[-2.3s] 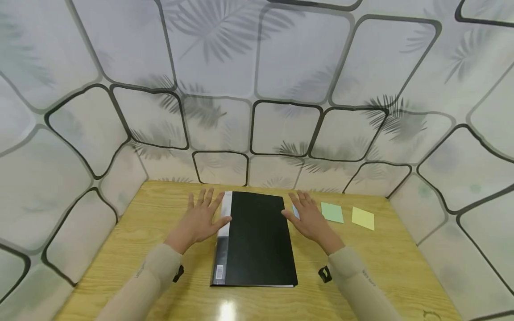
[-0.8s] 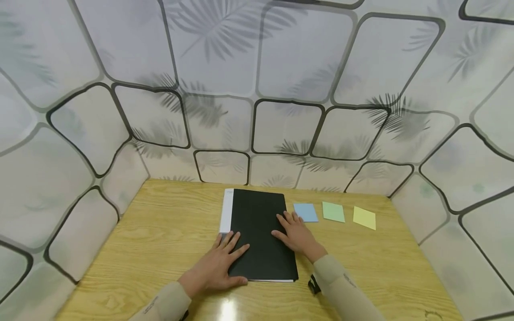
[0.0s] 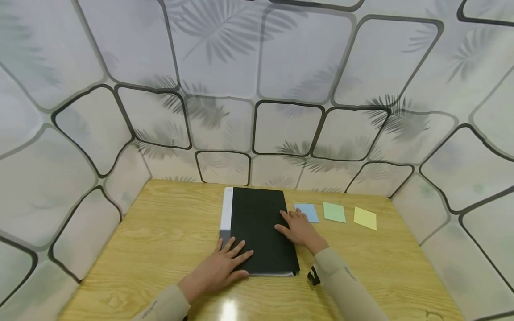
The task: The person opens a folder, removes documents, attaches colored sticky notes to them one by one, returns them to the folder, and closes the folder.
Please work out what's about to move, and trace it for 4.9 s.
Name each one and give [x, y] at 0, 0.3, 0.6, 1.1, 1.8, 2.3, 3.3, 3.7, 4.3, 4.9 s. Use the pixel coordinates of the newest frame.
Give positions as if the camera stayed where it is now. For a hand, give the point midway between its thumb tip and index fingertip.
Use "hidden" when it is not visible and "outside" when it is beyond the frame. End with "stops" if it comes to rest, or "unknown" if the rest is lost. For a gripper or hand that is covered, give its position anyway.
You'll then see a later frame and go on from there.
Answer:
black clip folder: [257, 231] [258, 229] [258, 228] [255, 224] [245, 220] [239, 220] [216, 228] stops
left hand: [251, 261] [251, 262] [248, 262] [243, 260] [232, 259] [226, 257] [204, 259] [193, 258] [184, 259] [170, 261]
right hand: [279, 218] [281, 213] [284, 206] [283, 193] [272, 185] [272, 195] [274, 225] stops

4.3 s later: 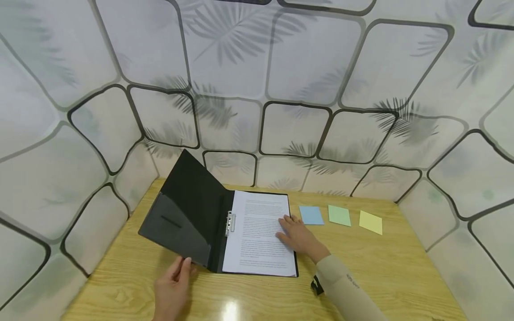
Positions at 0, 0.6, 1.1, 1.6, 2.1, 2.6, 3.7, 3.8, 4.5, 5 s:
left hand: [190, 257] [176, 259] [162, 260] [151, 259] [156, 255] [156, 254] [204, 237] [213, 232] [226, 221] [228, 223]

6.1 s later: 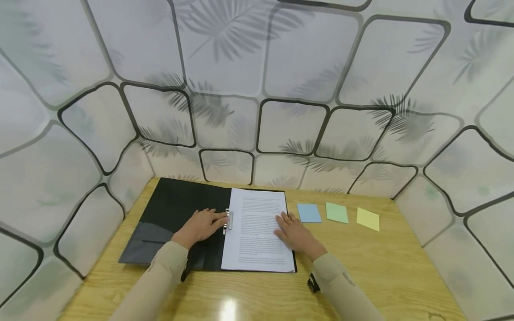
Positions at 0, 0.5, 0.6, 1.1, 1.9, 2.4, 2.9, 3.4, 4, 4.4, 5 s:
black clip folder: [217, 226] [216, 226] [216, 226] [216, 226] [214, 227] [216, 226] [215, 226] [206, 225] [173, 223] [166, 222] [154, 223]
stack of printed white documents: [258, 229] [258, 229] [258, 229] [258, 229] [258, 229] [258, 229] [259, 228] [258, 229] [264, 229] [266, 229] [270, 229]
left hand: [227, 216] [225, 207] [226, 206] [227, 207] [152, 217] [148, 221] [146, 215] [136, 203] [112, 190] [108, 185] [102, 181]

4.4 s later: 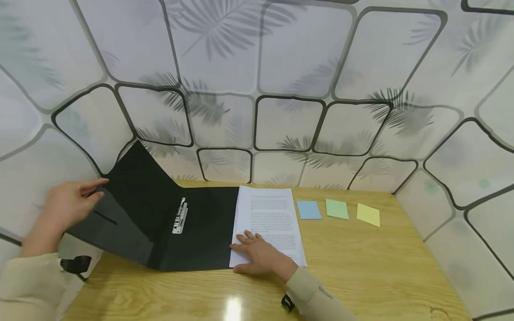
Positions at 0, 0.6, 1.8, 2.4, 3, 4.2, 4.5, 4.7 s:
black clip folder: [165, 222] [153, 223] stops
left hand: [106, 186] [99, 182] [174, 207] [239, 241] [240, 245] unknown

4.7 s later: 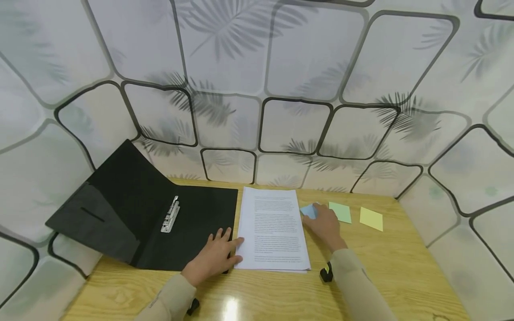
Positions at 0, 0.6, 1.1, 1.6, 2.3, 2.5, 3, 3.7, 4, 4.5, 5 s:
blue sticky note pad: [308, 211] [282, 221] [263, 226] [253, 236] [250, 241] [249, 242] [248, 245] [251, 247] [252, 247] [252, 248] [241, 256]
single blue sticky note: hidden hidden hidden hidden hidden hidden hidden [251, 233] [252, 228] [257, 222] [271, 208]
left hand: [243, 248] [249, 228] [254, 223] [246, 226] [245, 229] [245, 230] [244, 231] [244, 229] [247, 231] [246, 233] [236, 242]
right hand: [310, 210] [282, 220] [259, 227] [256, 241] [256, 246] [255, 249] [257, 246] [261, 235] [264, 231] [269, 228] [277, 219]

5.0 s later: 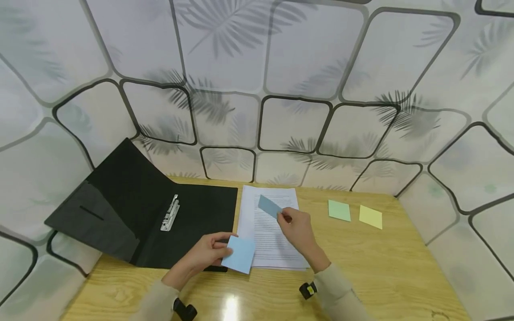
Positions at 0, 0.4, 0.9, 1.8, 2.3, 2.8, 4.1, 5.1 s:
blue sticky note pad: [239, 254] [197, 271] [138, 298] stops
single blue sticky note: [270, 207] [270, 213] [269, 213] [269, 215] [267, 219] [264, 219] [260, 232] [260, 236]
left hand: [235, 240] [192, 257] [131, 287] [122, 280] [185, 240] [236, 229] [250, 231] [254, 233]
right hand: [276, 217] [279, 221] [279, 221] [277, 223] [277, 225] [274, 226] [266, 223] [264, 225]

